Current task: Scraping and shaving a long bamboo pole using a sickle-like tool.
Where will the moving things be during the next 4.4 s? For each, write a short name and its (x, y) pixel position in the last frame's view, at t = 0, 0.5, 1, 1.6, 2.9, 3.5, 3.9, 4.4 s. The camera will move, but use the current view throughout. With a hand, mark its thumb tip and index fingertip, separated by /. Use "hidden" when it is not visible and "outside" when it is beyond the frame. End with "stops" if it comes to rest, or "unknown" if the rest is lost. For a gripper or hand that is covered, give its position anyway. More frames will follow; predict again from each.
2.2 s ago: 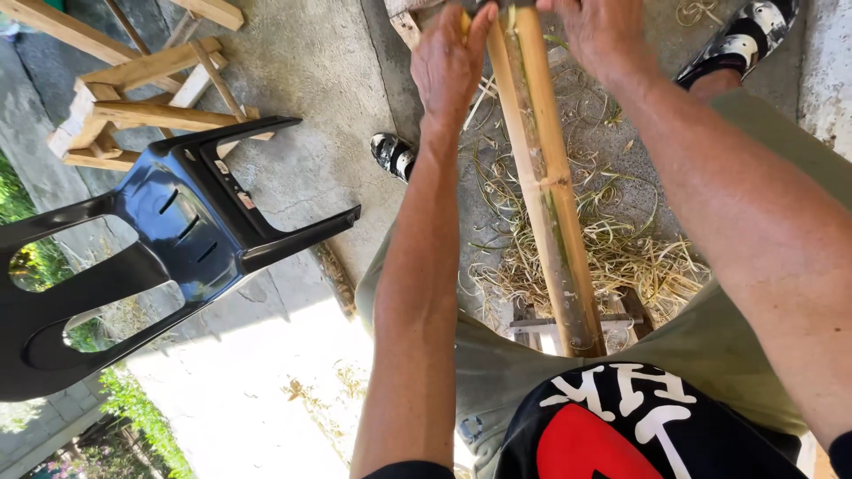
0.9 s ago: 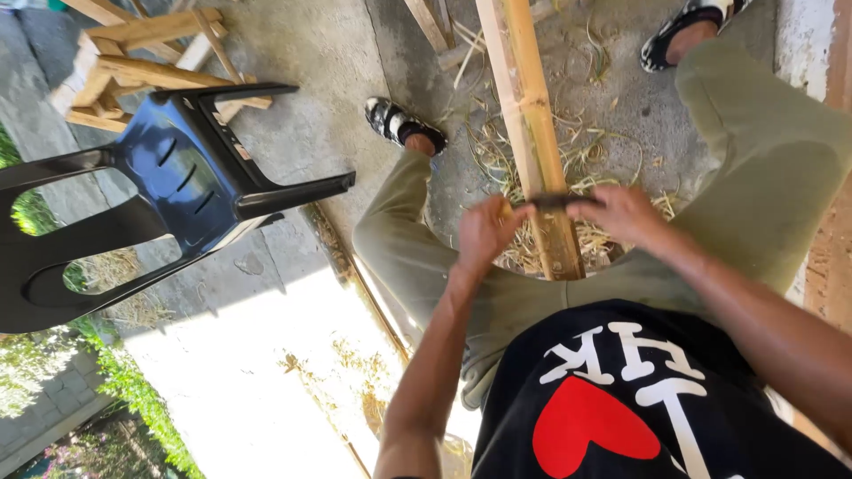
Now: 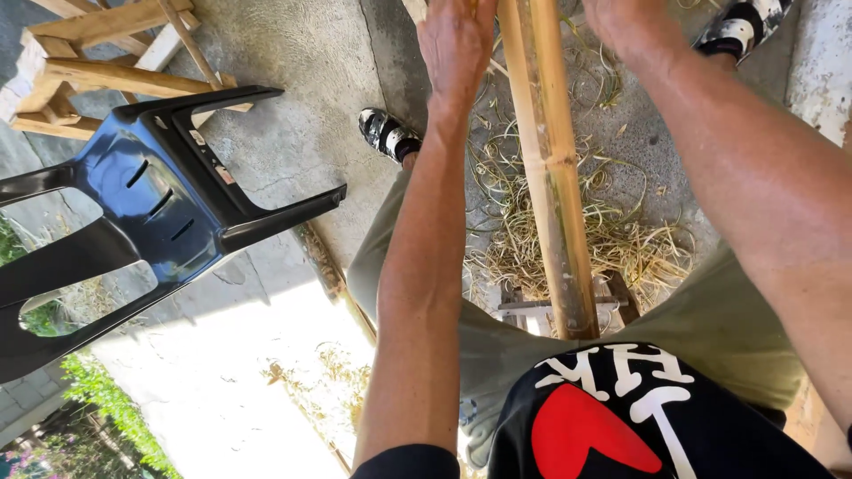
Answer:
curved sickle with wooden handle: (558, 170) (550, 115) (571, 254) (521, 24) (545, 166) (459, 192) (398, 152) (431, 114)
long thick shaved bamboo pole: (550, 161) (550, 161) (550, 161) (550, 161) (550, 161) (550, 161) (530, 149) (532, 163)
left hand: outside/(476, 5) (531, 130)/(504, 137) (555, 263)/(529, 265) (500, 44)/(480, 52) (527, 179)/(508, 176) (459, 248)/(458, 255) (409, 220)/(428, 225) (431, 183)/(427, 186)

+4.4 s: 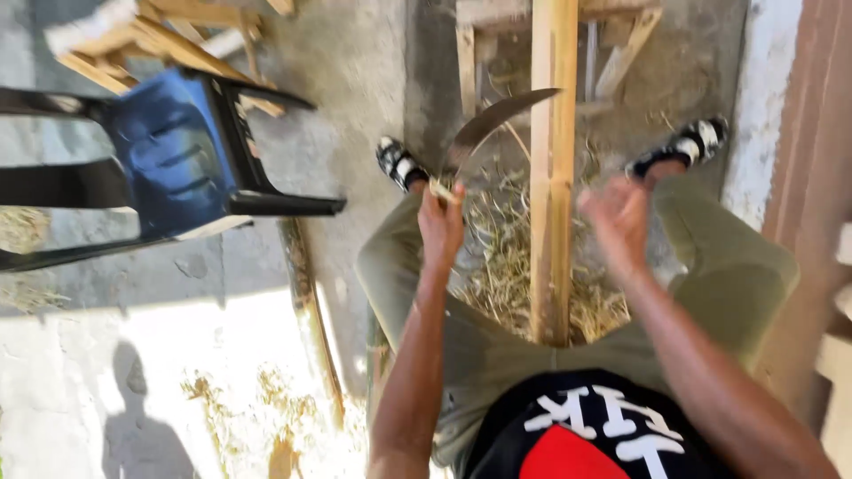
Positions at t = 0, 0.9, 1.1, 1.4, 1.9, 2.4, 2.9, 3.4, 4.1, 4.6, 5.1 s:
curved sickle with wooden handle: (473, 133) (560, 55) (561, 99) (555, 163) (536, 280) (537, 109) (545, 47) (538, 175) (527, 189) (527, 146) (528, 102)
left hand: (459, 187)/(450, 194) (538, 67)/(526, 64) (540, 110)/(524, 110) (533, 172)/(519, 167) (516, 282)/(500, 277) (510, 127)/(500, 132) (523, 56)/(515, 51) (519, 190)/(505, 185) (505, 200)/(495, 191) (507, 52)/(498, 49) (508, 114)/(497, 108)
right hand: (579, 199)/(603, 179) (584, 60)/(602, 50) (580, 106)/(596, 102) (576, 172)/(598, 174) (559, 291)/(574, 293) (559, 116)/(572, 113) (586, 35)/(589, 30) (556, 186)/(589, 184) (546, 202)/(572, 202) (557, 50)/(571, 50) (542, 112)/(575, 108)

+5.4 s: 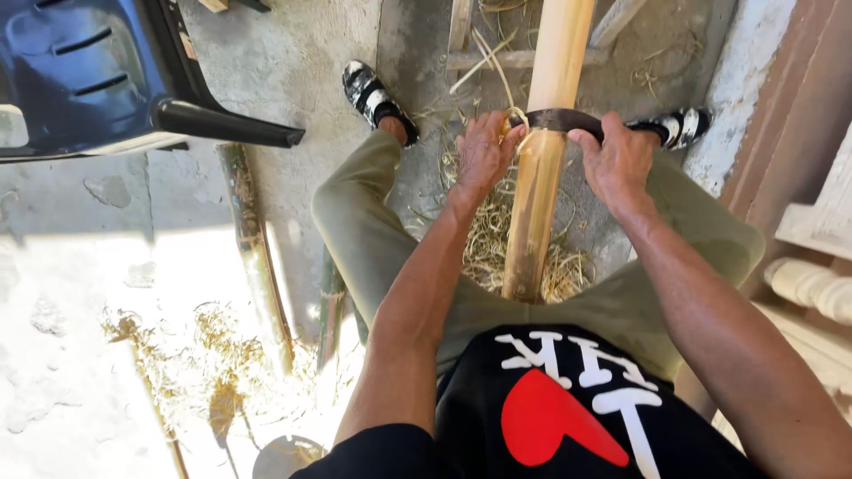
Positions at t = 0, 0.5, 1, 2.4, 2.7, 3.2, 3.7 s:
curved sickle with wooden handle: (549, 120) (534, 163) (542, 153) (537, 142) (511, 241) (536, 133) (519, 188)
left hand: (528, 127)/(509, 122) (505, 167)/(495, 161) (518, 160)/(504, 163) (517, 151)/(502, 146) (497, 246)/(486, 240) (510, 144)/(496, 138) (462, 213)/(456, 209)
right hand: (568, 128)/(603, 133) (555, 177)/(580, 186) (561, 163)/(592, 174) (563, 157)/(594, 158) (537, 248)/(557, 252) (563, 140)/(580, 138) (587, 216)/(601, 209)

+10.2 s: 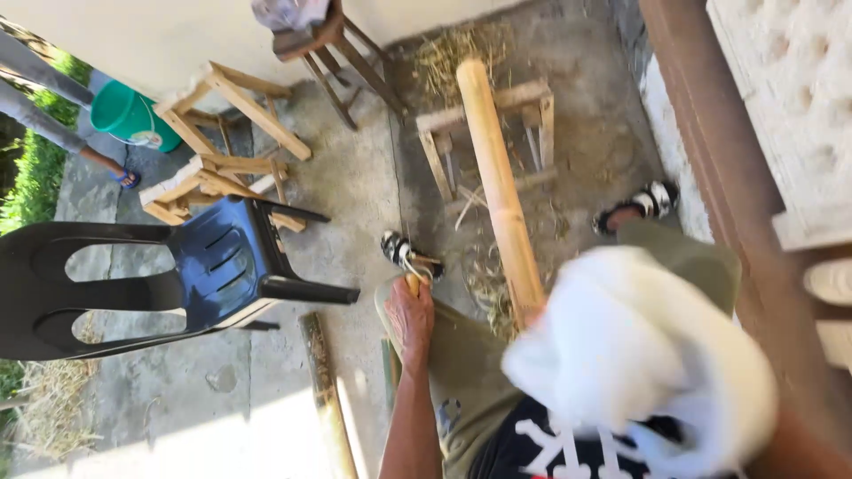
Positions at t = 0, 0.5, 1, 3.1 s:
curved sickle with wooden handle: (410, 270) (431, 201) (418, 183) (392, 390)
left hand: (423, 286)/(411, 293) (443, 220)/(431, 217) (427, 197)/(413, 201) (405, 400)/(415, 415)

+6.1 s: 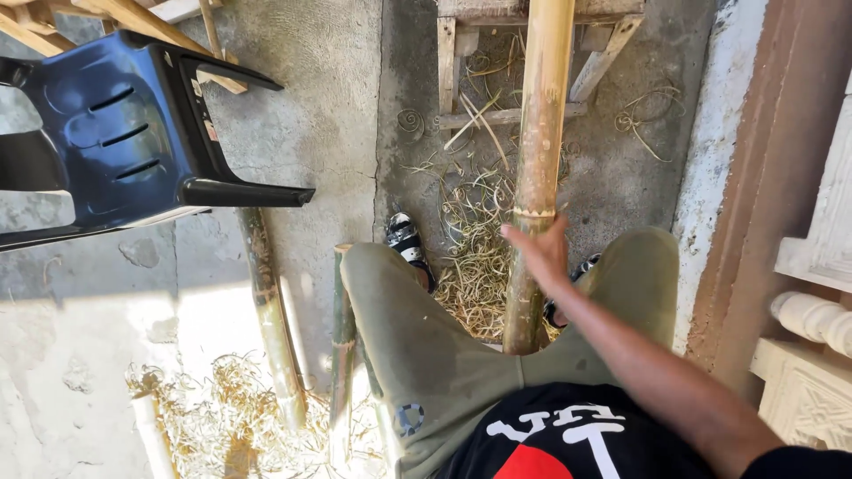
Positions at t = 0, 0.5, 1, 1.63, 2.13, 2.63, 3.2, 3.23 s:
curved sickle with wooden handle: hidden hidden hidden (447, 230) (487, 172) (537, 107) (558, 106) (557, 110)
long thick shaved bamboo pole: (535, 206) (532, 209) (539, 219) (535, 229) (549, 233) stops
right hand: (505, 228)/(551, 213) (506, 243)/(537, 235) (507, 252)/(540, 243) (506, 260)/(537, 251) (562, 254)/(576, 245) (569, 110)/(573, 107) (572, 118)/(588, 122) (572, 122)/(590, 127)

